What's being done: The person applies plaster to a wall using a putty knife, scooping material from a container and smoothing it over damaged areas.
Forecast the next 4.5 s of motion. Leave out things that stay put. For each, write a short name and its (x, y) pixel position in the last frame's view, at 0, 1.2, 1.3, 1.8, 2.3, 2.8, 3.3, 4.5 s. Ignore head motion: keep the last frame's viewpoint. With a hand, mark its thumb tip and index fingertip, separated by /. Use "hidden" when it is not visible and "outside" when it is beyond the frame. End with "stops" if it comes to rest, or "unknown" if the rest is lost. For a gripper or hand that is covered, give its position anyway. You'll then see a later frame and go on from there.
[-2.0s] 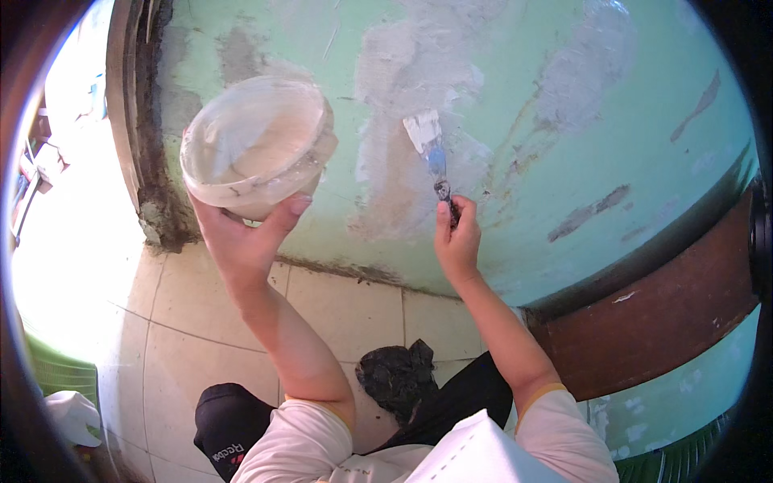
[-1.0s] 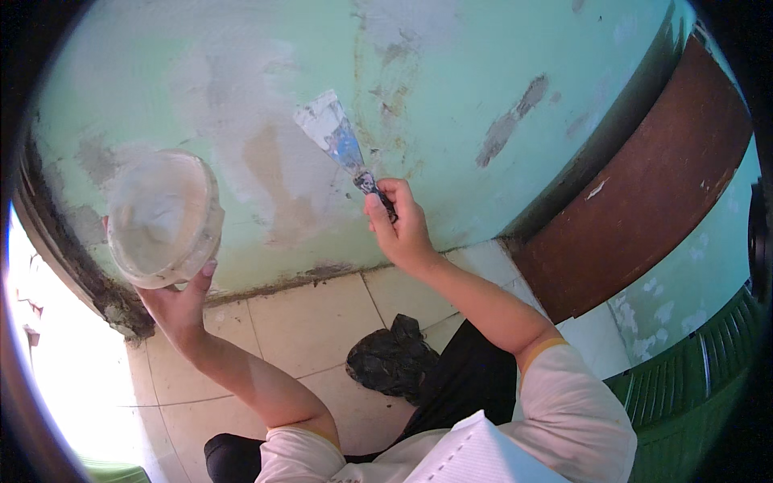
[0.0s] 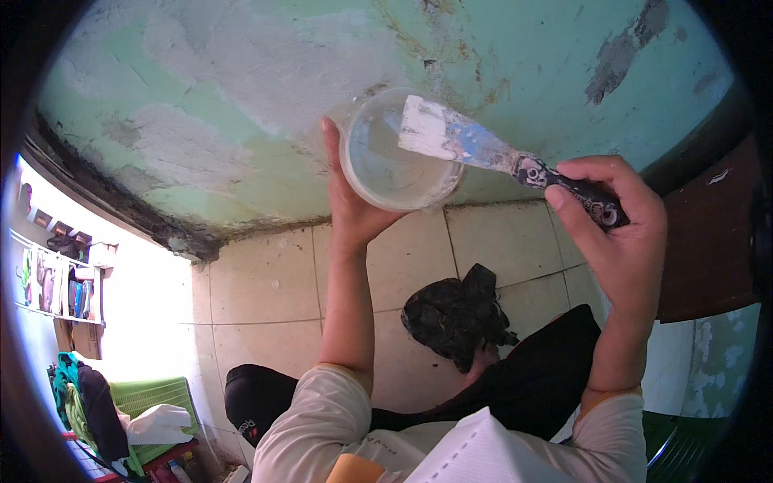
translucent plastic plaster tub: (400, 151) (412, 153) (410, 155) (406, 157) (411, 170) (390, 171) (375, 164) (357, 152)
putty knife with black handle: (501, 157) (469, 151) (465, 157) (449, 157) (444, 190) (434, 203) (417, 216) (401, 169)
left hand: (431, 198)/(320, 120) (428, 181)/(340, 118) (428, 180)/(337, 126) (424, 187)/(332, 157) (427, 196)/(342, 171) (421, 199)/(325, 169) (404, 186)/(313, 170) (406, 173)/(298, 159)
right hand: (559, 192)/(570, 172) (532, 194)/(518, 168) (528, 207)/(514, 180) (516, 217)/(498, 180) (492, 247)/(478, 216) (472, 261)/(463, 229) (457, 261)/(448, 231) (473, 189)/(448, 179)

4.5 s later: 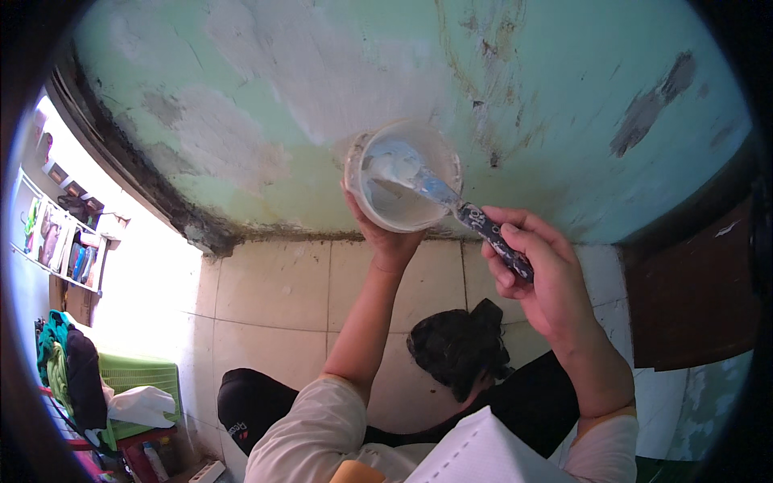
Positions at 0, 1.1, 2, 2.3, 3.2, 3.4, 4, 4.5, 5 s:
translucent plastic plaster tub: (403, 176) (383, 154) (410, 157) (372, 154) (333, 154) (333, 155) (334, 158) (344, 159) (334, 157)
putty knife with black handle: (449, 200) (462, 162) (473, 152) (457, 147) (417, 156) (410, 160) (419, 165) (429, 161) (522, 122)
left hand: (443, 204)/(349, 173) (430, 180)/(334, 140) (427, 214)/(357, 128) (396, 209)/(321, 125) (359, 212)/(287, 127) (363, 213)/(289, 126) (360, 215)/(291, 129) (367, 217)/(304, 130) (360, 211)/(296, 137)
right hand: (511, 228)/(489, 216) (519, 215)/(505, 202) (528, 214)/(529, 195) (512, 201)/(513, 186) (470, 201)/(477, 182) (463, 206)/(470, 185) (471, 201)/(475, 183) (485, 204)/(488, 184) (572, 180)/(571, 165)

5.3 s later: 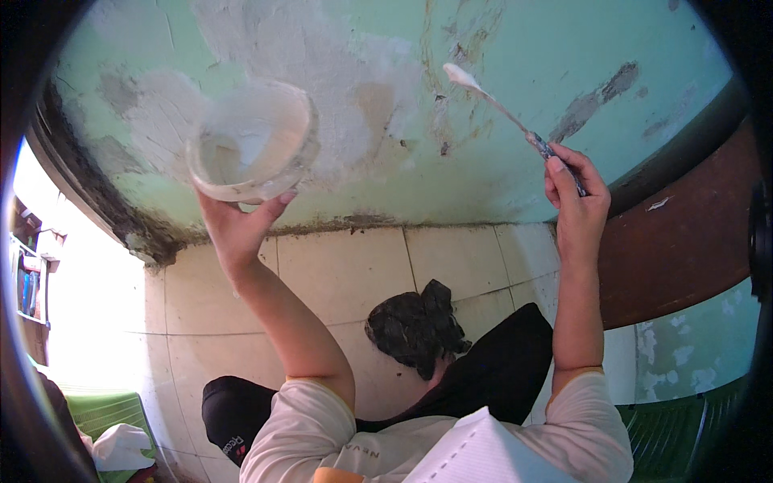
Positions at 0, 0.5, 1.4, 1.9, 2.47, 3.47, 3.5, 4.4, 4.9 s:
translucent plastic plaster tub: (254, 142) (226, 150) (227, 145) (228, 142) (241, 141) (241, 142) (243, 140) (234, 140) (242, 139)
putty knife with black handle: (517, 123) (507, 145) (517, 80) (498, 96) (497, 100) (516, 97) (511, 103) (499, 107) (483, 114)
left hand: (288, 189)/(217, 146) (265, 199)/(197, 156) unknown
right hand: (553, 161)/(551, 150) (539, 166)/(539, 160) (555, 78)/(559, 85) (532, 94)/(533, 98) (527, 91)/(530, 96) (552, 95)/(552, 98) (546, 101)/(546, 103) (529, 109)/(536, 106) (518, 118)/(522, 114)

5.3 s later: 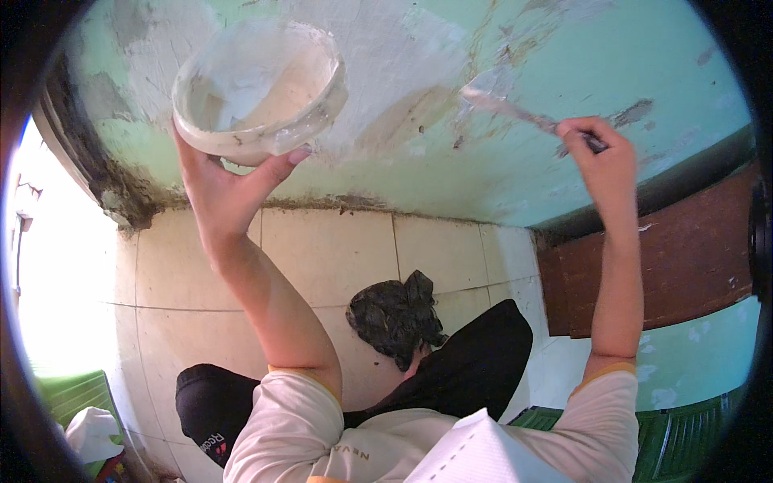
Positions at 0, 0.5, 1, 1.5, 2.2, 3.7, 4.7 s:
translucent plastic plaster tub: (258, 92) (243, 88) (260, 89) (263, 91) (264, 88) (267, 91) (285, 108)
putty knife with black handle: (531, 117) (471, 129) (470, 137) (478, 147) (476, 135) (553, 102) (517, 134)
left hand: (298, 145)/(212, 87) (281, 145)/(197, 93) (299, 144)/(214, 87) (302, 146)/(217, 87) (302, 146)/(214, 87) (305, 150)/(216, 87) (314, 166)/(243, 107)
right hand: (566, 130)/(569, 128) (497, 126)/(500, 127) (495, 133)/(497, 133) (505, 147)/(506, 145) (506, 140)/(507, 137) (584, 121)/(588, 118) (545, 151)/(551, 148)

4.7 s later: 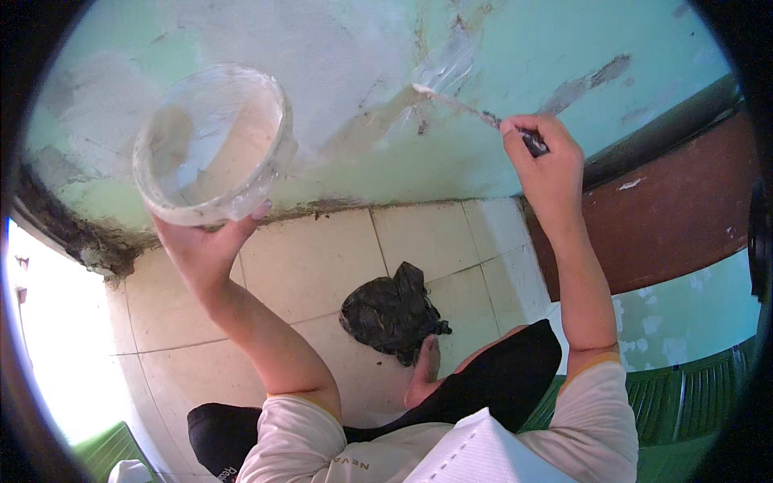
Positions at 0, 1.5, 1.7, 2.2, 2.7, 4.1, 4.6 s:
translucent plastic plaster tub: (214, 145) (510, 79) (606, 150) (457, 142) (392, 153) (522, 173) (507, 169)
putty knife with black handle: (478, 114) (604, 98) (582, 107) (604, 117) (555, 163) (560, 176) (520, 176)
right hand: (513, 128)/(519, 123) (622, 99)/(622, 105) (599, 106)/(598, 110) (626, 129)/(618, 129) (575, 188)/(564, 182) (587, 153)/(569, 172) (560, 167)/(548, 179)

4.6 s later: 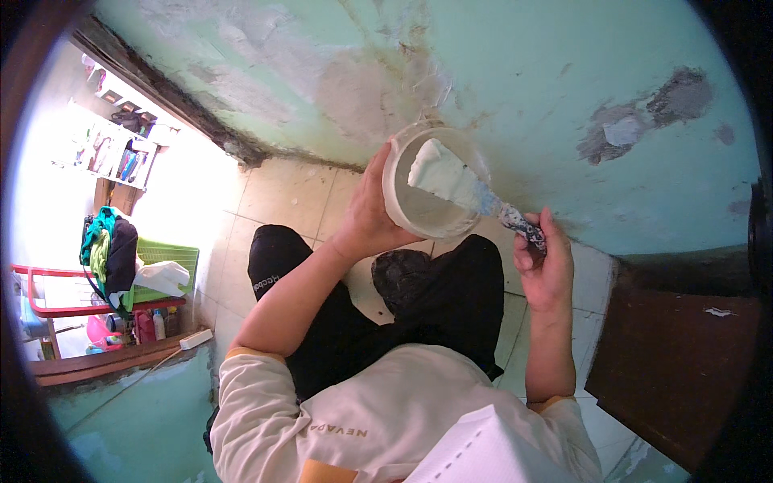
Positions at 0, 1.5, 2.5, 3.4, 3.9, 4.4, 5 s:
translucent plastic plaster tub: (437, 181) (383, 173) (378, 175) (386, 177) (382, 179) stops
putty knife with black handle: (481, 198) (617, 196) (645, 174) (657, 163) (671, 166) (660, 174) (635, 172)
left hand: (435, 233)/(392, 139) (393, 223)/(341, 147) (390, 229)/(339, 152) (397, 227)/(357, 153) (390, 231)/(346, 151) (391, 232)/(342, 152) (395, 230)/(349, 151)
right hand: (550, 210)/(527, 217) (658, 222)/(640, 212) (681, 172)/(672, 183) (693, 167)/(683, 180) (702, 169)/(692, 176) (687, 172)/(676, 187) (666, 163)/(657, 183)

